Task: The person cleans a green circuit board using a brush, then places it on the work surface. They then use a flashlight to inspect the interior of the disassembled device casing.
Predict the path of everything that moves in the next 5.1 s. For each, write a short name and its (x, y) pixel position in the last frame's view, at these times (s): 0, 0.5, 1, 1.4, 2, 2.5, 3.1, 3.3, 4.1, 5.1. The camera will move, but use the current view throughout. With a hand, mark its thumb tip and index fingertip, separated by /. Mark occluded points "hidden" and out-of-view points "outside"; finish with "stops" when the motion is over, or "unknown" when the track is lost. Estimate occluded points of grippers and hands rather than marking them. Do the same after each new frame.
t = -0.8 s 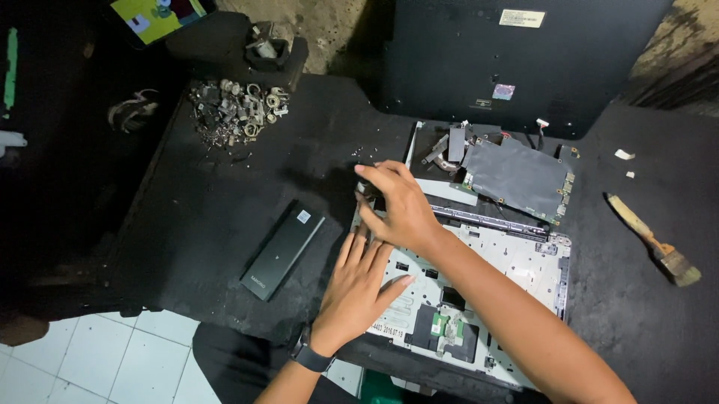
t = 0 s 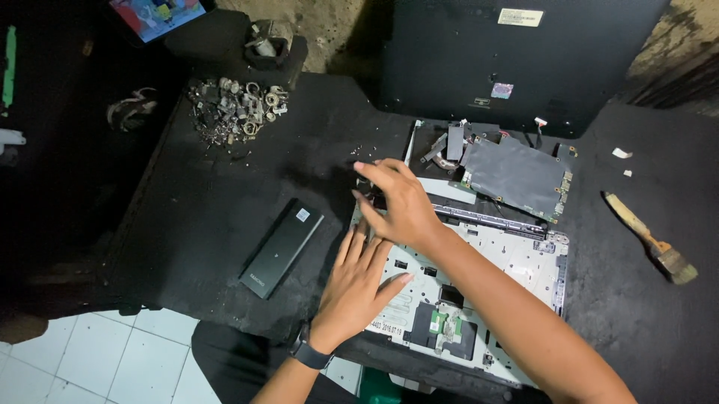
black and silver screwdriver: (364, 186) (361, 192) (365, 188) (361, 192) (366, 186) (366, 188) (364, 191) (367, 188) (365, 186) (381, 166)
right hand: (359, 197)/(356, 166) (362, 196)/(350, 174) (361, 198)/(355, 169) (352, 191)/(350, 170) (364, 196)/(359, 165) (365, 200)/(356, 174) (350, 192)/(353, 169) (362, 196)/(355, 170) (362, 193)/(355, 166) (367, 178)/(388, 140)

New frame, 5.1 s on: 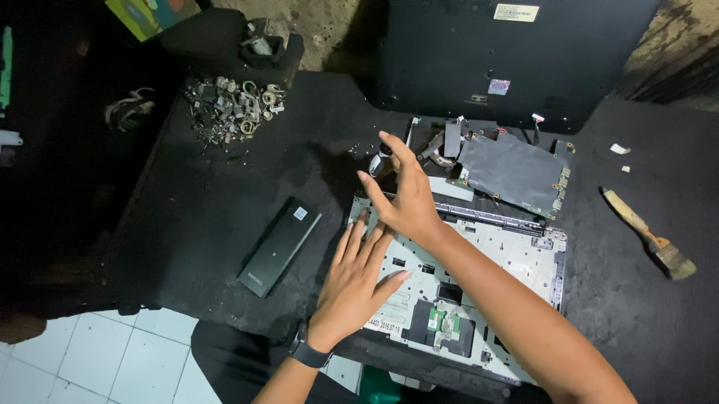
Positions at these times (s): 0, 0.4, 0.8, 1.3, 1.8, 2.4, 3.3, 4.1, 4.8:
black and silver screwdriver: (377, 164) (393, 151) (395, 152) (398, 150) (396, 150) (501, 91) (524, 350) (489, 389) (502, 395)
laptop keyboard casing with silver metal plate: (448, 282) (448, 282) (448, 282) (448, 282) (448, 282) (448, 282) (438, 280) (435, 312) (440, 313)
left hand: (408, 276)/(392, 230) (376, 234)/(379, 212) (362, 196)/(361, 189) (355, 180)/(353, 175) (361, 167)/(356, 160) (388, 323)/(397, 280) (395, 362)/(403, 300) (364, 370)/(376, 331) outside
right hand: (363, 176)/(384, 137) (377, 162)/(406, 118) (380, 161)/(410, 118) (379, 159)/(412, 117) (380, 161)/(412, 118) (465, 113)/(451, 90) (486, 381)/(503, 328) outside/(468, 386) outside/(480, 401)

